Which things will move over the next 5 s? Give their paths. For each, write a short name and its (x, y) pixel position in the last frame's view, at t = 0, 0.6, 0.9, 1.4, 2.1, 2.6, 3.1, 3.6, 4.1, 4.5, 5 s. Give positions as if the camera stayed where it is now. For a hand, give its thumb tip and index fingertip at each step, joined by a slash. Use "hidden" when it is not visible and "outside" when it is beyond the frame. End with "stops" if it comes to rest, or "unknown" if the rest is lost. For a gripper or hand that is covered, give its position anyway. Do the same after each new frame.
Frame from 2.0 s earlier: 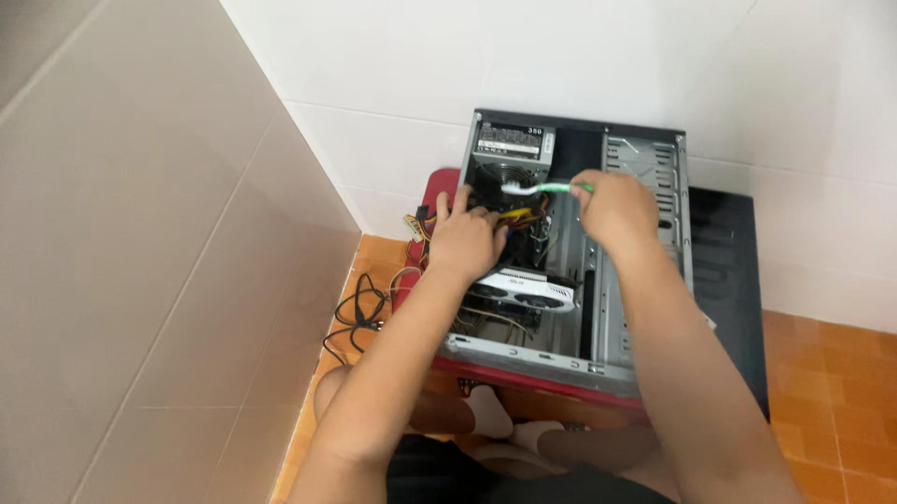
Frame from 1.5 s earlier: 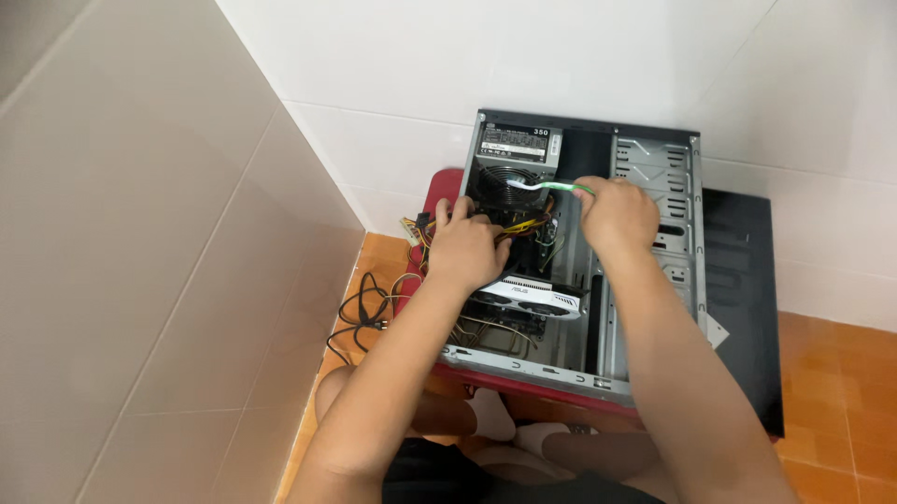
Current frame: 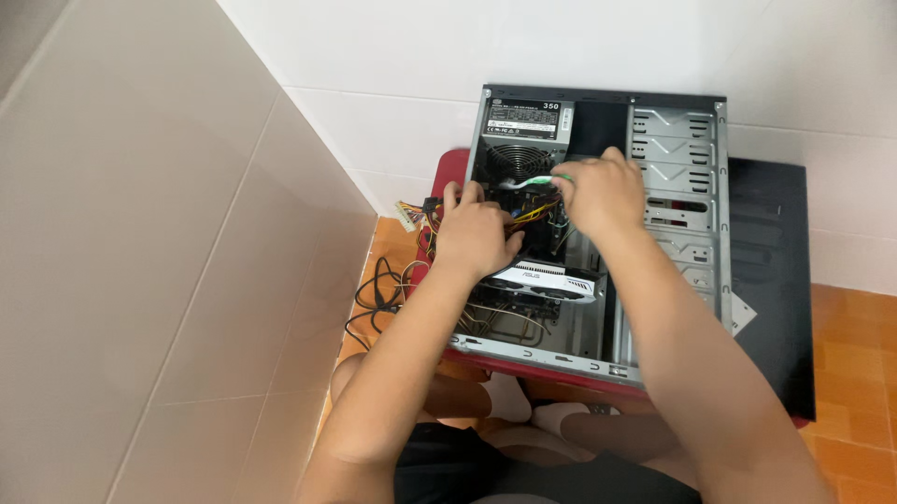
green and white toothbrush: (538, 181) (543, 177) (540, 185) (544, 183) (548, 183) (553, 173) (536, 176) (544, 171) (597, 148) (599, 157) (615, 153)
multicolored power cable bundle: (514, 220) (517, 219) (517, 218) (518, 218) (519, 218) (518, 219) (508, 215) (503, 215) (478, 216) (480, 216) (499, 180)
left hand: (518, 238)/(509, 229) (519, 239)/(510, 231) (519, 240)/(511, 230) (519, 240)/(512, 228) (518, 238)/(511, 228) (519, 237)/(512, 227) (468, 201)/(475, 169) (467, 202)/(467, 159) (445, 200)/(442, 186) (455, 213)/(460, 198) (491, 176)/(485, 169)
right hand: (559, 182)/(556, 175) (553, 178)/(554, 170) (547, 165)/(554, 169) (552, 164)/(558, 166) (560, 163)/(568, 166) (564, 158)/(567, 164) (547, 173)/(538, 174) (562, 161)/(555, 161) (650, 117)/(618, 128) (643, 122)/(616, 134) (669, 117)/(633, 129)

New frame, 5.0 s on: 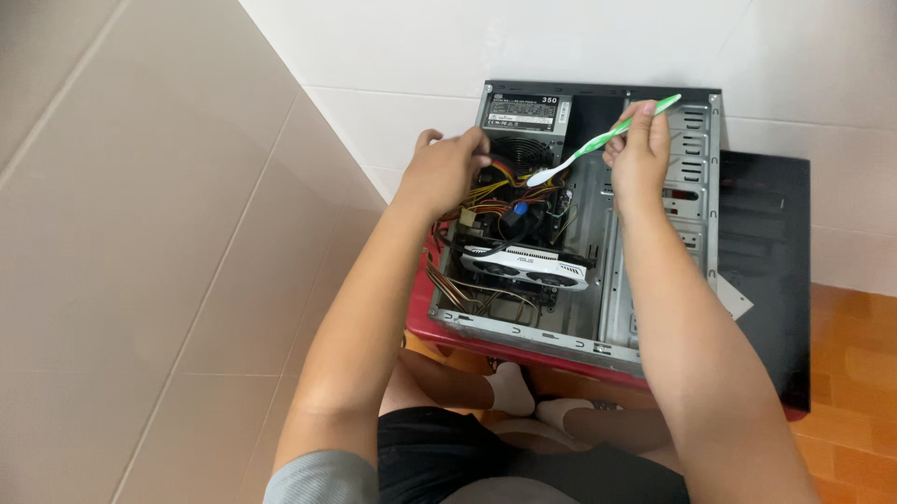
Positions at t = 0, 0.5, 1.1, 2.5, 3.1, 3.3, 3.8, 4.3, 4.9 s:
green and white toothbrush: (603, 139) (635, 138) (613, 134) (624, 133) (591, 151) (611, 139) (636, 101) (659, 76) (590, 147)
multicolored power cable bundle: (493, 165) (535, 151) (531, 146) (526, 150) (531, 152) (526, 153) (537, 181) (524, 196) (511, 208)
yellow and black cable with white connectors: hidden hidden hidden hidden hidden hidden hidden (537, 188) (539, 167)
left hand: (486, 162)/(481, 155) (523, 147)/(533, 151) (520, 148)/(531, 155) (514, 147)/(523, 156) (514, 150)/(525, 158) (512, 152)/(523, 157) (533, 176)/(519, 199) (506, 186)/(508, 179) (520, 164)/(524, 166)
right hand: (653, 103)/(621, 116) (695, 91)/(655, 112) (663, 95)/(635, 111) (654, 102)/(645, 115) (597, 129)/(609, 144) (624, 114)/(630, 139) (664, 91)/(669, 109) (664, 112)/(666, 79) (603, 166)/(595, 182)

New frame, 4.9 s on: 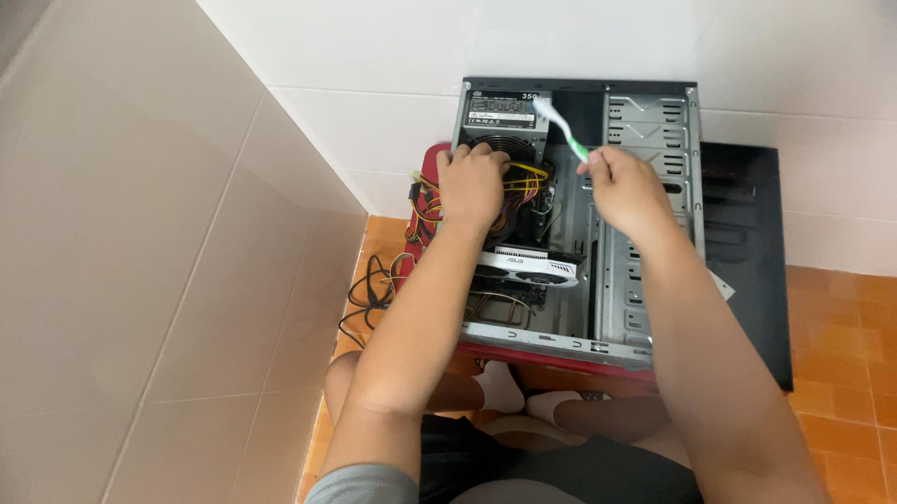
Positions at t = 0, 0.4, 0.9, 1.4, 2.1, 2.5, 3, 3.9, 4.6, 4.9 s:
green and white toothbrush: (575, 144) (549, 175) (551, 181) (564, 183) (560, 186) (560, 184) (554, 168) (531, 187) (538, 180) (543, 176)
yellow and black cable with white connectors: (521, 165) (517, 158) (514, 158) (516, 159) (522, 164) (523, 163) (522, 166) (498, 154) (503, 149) (507, 148)
left hand: (503, 163)/(507, 165) (502, 160)/(501, 154) (498, 160)/(497, 154) (499, 163)/(497, 159) (504, 169)/(505, 165) (505, 171)/(505, 169) (500, 172)/(503, 155) (483, 158)/(477, 155) (496, 150)/(486, 149) (499, 149)/(491, 147)
right hand: (588, 163)/(581, 180) (560, 190)/(567, 194) (560, 196)/(572, 198) (571, 196)/(587, 203) (566, 198)/(581, 206) (568, 195)/(582, 203) (564, 181)/(572, 191) (530, 200)/(548, 205) (547, 195)/(548, 204) (549, 191)/(549, 199)

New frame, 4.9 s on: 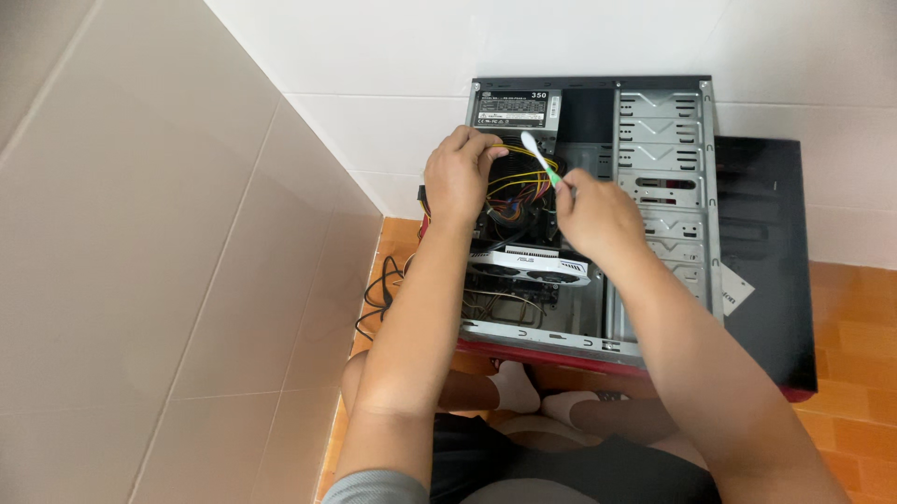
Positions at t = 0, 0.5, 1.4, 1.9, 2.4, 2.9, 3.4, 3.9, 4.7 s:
green and white toothbrush: (552, 175) (584, 140) (854, 466) (716, 311) (638, 223) (587, 166) (605, 156) (713, 139) (583, 160)
yellow and black cable with white connectors: (516, 148) (550, 176) (505, 144) (553, 178) (552, 175) (551, 140) (561, 163) (608, 146) (587, 94)
left hand: (508, 149)/(500, 148) (553, 175)/(555, 163) (472, 127)/(493, 122) (536, 161)/(563, 162) (531, 153)/(558, 158) (525, 145)/(523, 137) (557, 163)/(557, 155) (553, 164)/(553, 156) (521, 139)/(522, 129)
right hand: (558, 190)/(559, 198) (574, 156)/(559, 145) outside/(871, 192) unknown

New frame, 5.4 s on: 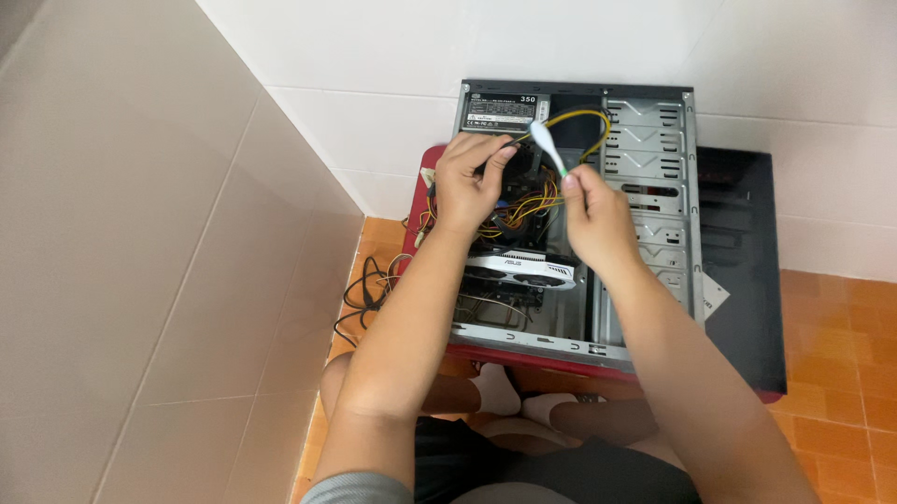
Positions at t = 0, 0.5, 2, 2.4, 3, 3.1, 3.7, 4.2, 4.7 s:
green and white toothbrush: (563, 171) (582, 162) (579, 162) (574, 172) (597, 163) (605, 163) (625, 155) (637, 151) (567, 170)
yellow and black cable with white connectors: (580, 112) (581, 110) (573, 111) (576, 114) (558, 91) (567, 90) (535, 92) (502, 115) (494, 115)
left hand: (511, 145)/(514, 138) (508, 145)/(516, 147) (502, 142)/(516, 165) (502, 140)/(521, 160) (519, 144)/(511, 106) (536, 159)/(556, 141) (542, 171)/(541, 161) (537, 162)/(532, 153) (526, 154)/(522, 146)
right hand: (568, 180)/(561, 193) (590, 170)/(579, 191) (583, 173)/(584, 191) (546, 193)/(548, 193) (547, 188)/(581, 184) (557, 182)/(588, 181) (578, 166)/(603, 175) (648, 159)/(610, 174) (568, 182)/(566, 196)

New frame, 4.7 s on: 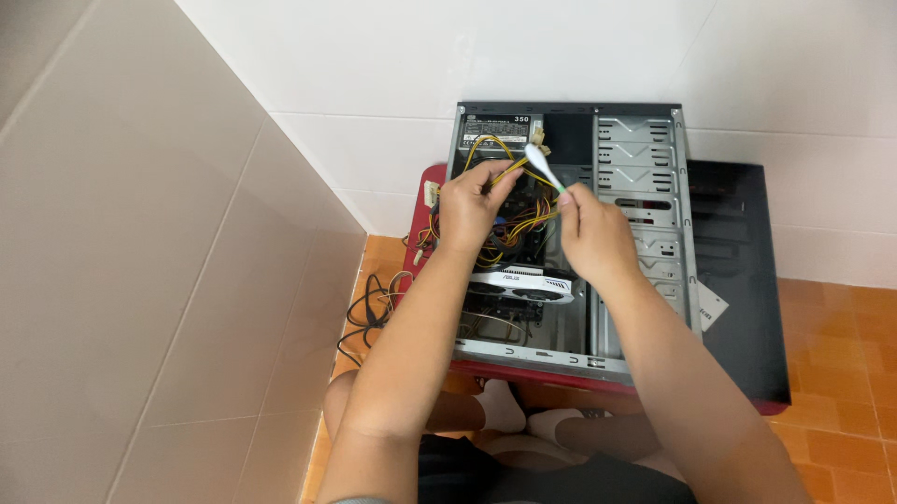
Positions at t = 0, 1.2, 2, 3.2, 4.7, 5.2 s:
green and white toothbrush: (559, 188) (579, 176) (573, 177) (585, 174) stops
left hand: (520, 174)/(515, 165) (515, 166)/(511, 158) (507, 162)/(506, 155) (502, 166)/(510, 180) stops
right hand: (561, 200)/(560, 213) (586, 191)/(565, 197) (581, 190)/(561, 196) (590, 185)/(579, 197) (589, 187)/(573, 211) (592, 185)/(575, 207)

